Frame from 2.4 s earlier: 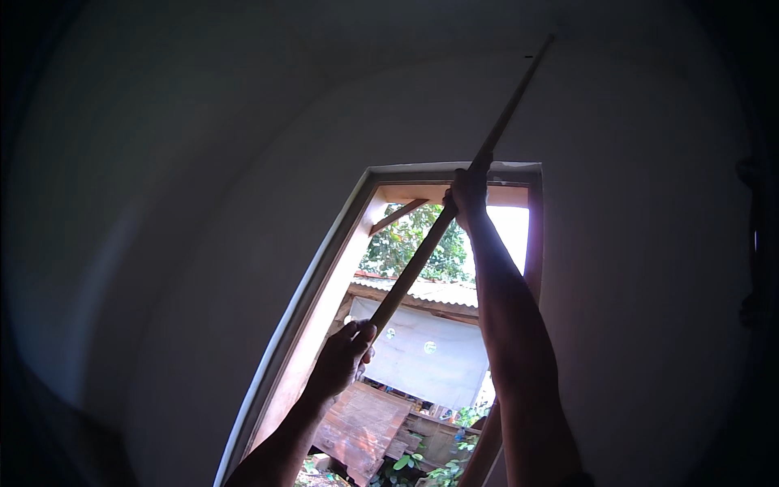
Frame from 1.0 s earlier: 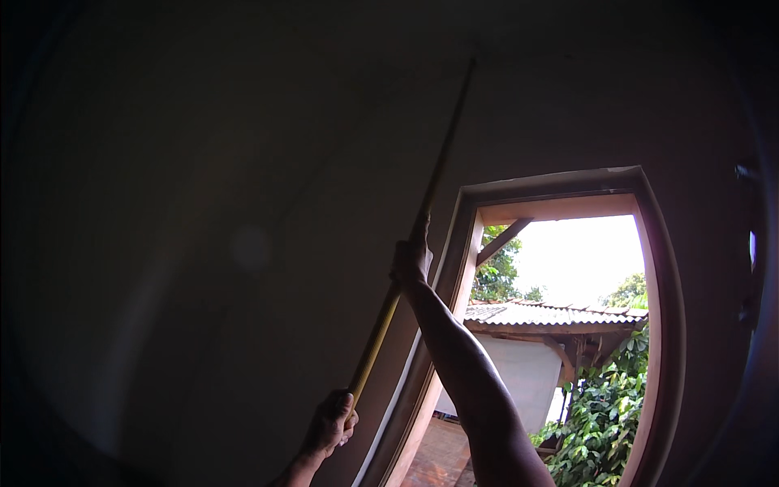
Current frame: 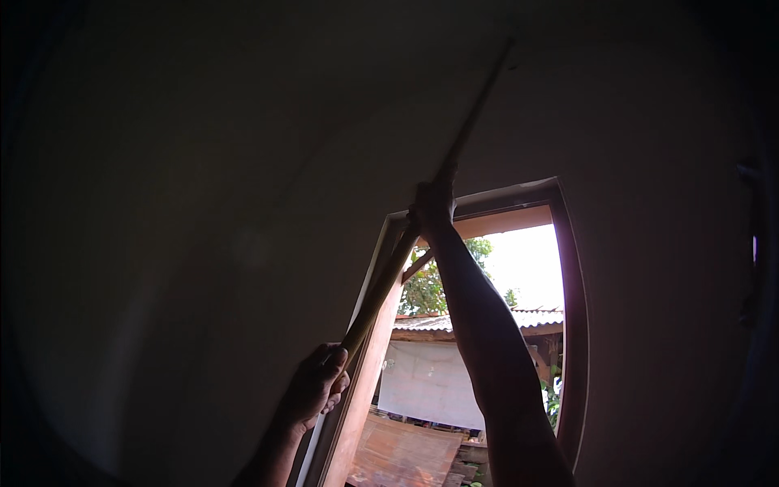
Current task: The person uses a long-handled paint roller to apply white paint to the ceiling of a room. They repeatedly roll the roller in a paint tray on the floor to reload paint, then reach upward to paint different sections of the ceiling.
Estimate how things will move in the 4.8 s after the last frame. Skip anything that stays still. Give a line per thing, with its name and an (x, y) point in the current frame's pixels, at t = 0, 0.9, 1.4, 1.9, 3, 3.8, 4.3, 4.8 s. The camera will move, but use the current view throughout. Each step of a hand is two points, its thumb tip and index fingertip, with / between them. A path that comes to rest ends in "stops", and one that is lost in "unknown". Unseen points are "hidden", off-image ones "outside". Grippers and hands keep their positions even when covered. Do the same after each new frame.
long-handled paint roller: (431, 201) (546, 173) (473, 217) (415, 232) (339, 250) (372, 193) (474, 145) (561, 134)
left hand: (343, 349)/(347, 361) (476, 356)/(474, 359) (394, 406)/(398, 410) (342, 401)/(352, 410) (298, 391)/(315, 402) (274, 342)/(293, 362) (358, 329)/(377, 354) (514, 307)/(520, 330)
right hand: (422, 186)/(444, 166) (521, 159)/(528, 162) (451, 226)/(479, 197) (397, 255)/(425, 218) (332, 260)/(350, 230) (362, 197)/(394, 170) (455, 147)/(488, 121) (538, 132)/(559, 113)

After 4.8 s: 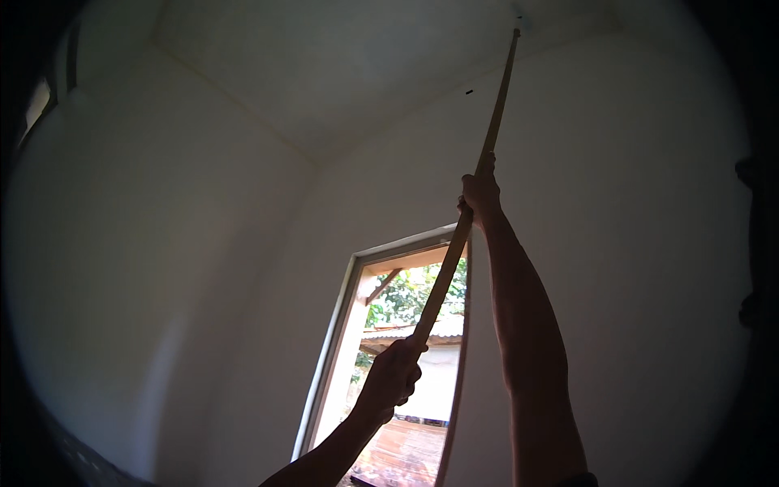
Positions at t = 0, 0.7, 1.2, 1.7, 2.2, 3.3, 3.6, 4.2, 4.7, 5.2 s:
long-handled paint roller: (476, 190) (475, 207) (481, 220) (431, 244) (389, 278) (410, 221) (451, 205) (431, 198) (430, 195) (437, 195)
left hand: (412, 342)/(428, 356) (405, 366)/(425, 376) (414, 375)/(436, 386) (367, 412)/(389, 422) (342, 422)/(363, 432) (344, 356)/(360, 375) (372, 368)/(395, 389) (358, 403)/(383, 417) (364, 407)/(388, 422) (362, 423)/(387, 437)
right hand: (469, 181)/(496, 154) (480, 182)/(509, 152) (492, 175)/(517, 144) (436, 244)/(469, 206) (386, 294)/(411, 262) (430, 189)/(468, 155) (468, 166)/(508, 127) (449, 190)/(491, 141) (446, 191)/(489, 141) (441, 211)/(482, 164)

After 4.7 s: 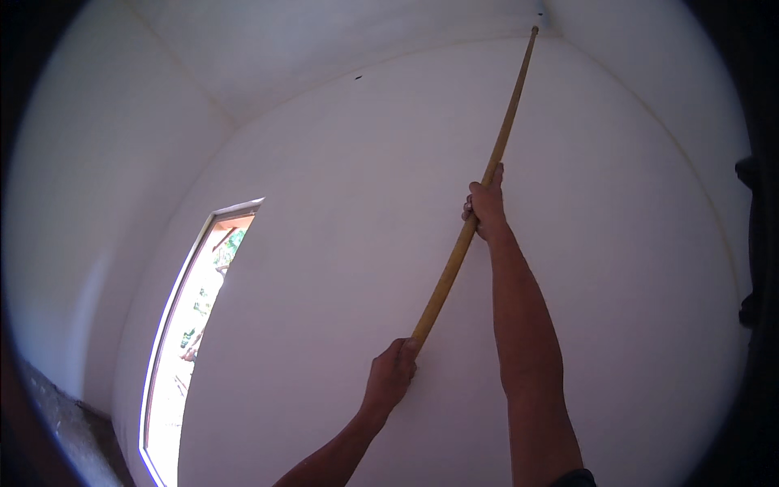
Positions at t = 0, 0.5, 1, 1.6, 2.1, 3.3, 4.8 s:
long-handled paint roller: (484, 192) (479, 191) (464, 188) (481, 199) (488, 207) (448, 193) (371, 206)
left hand: (413, 340)/(418, 353) (417, 354)/(422, 364) (415, 364)/(420, 377) (415, 355)/(421, 369) (414, 351)/(420, 364) (423, 348)/(423, 364) (387, 333)/(393, 347)
right hand: (471, 188)/(500, 168) (461, 198)/(486, 178) (443, 208)/(465, 184) (463, 199)/(490, 178) (473, 194)/(501, 173) (426, 212)/(441, 191) (344, 201)/(354, 177)

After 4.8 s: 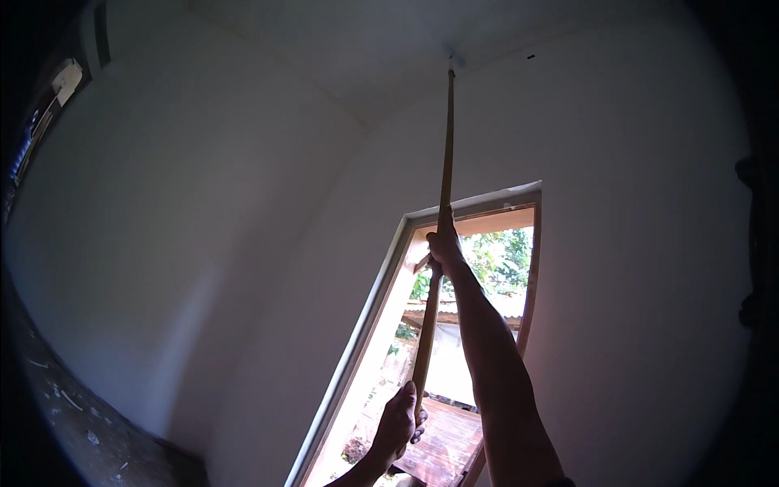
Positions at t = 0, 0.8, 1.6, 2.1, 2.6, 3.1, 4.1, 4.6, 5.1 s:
long-handled paint roller: (441, 243) (382, 205) (418, 131) (365, 156) (321, 180) (308, 202) (311, 187) (358, 160) (418, 121)
left hand: (409, 383)/(427, 397) (293, 355)/(315, 378) (315, 262)/(334, 286) (267, 288)/(270, 321) (235, 303)/(240, 334) (241, 308)/(247, 336) (240, 303)/(241, 323) (267, 298)/(268, 321) (288, 320)/(291, 348)
right hand: (432, 237)/(448, 207) (374, 216)/(402, 184) (433, 109)/(471, 86) (374, 147)/(412, 119) (325, 178)/(359, 149) (311, 202)/(336, 176) (310, 196)/(338, 174) (364, 160)/(403, 138) (432, 111)/(484, 87)

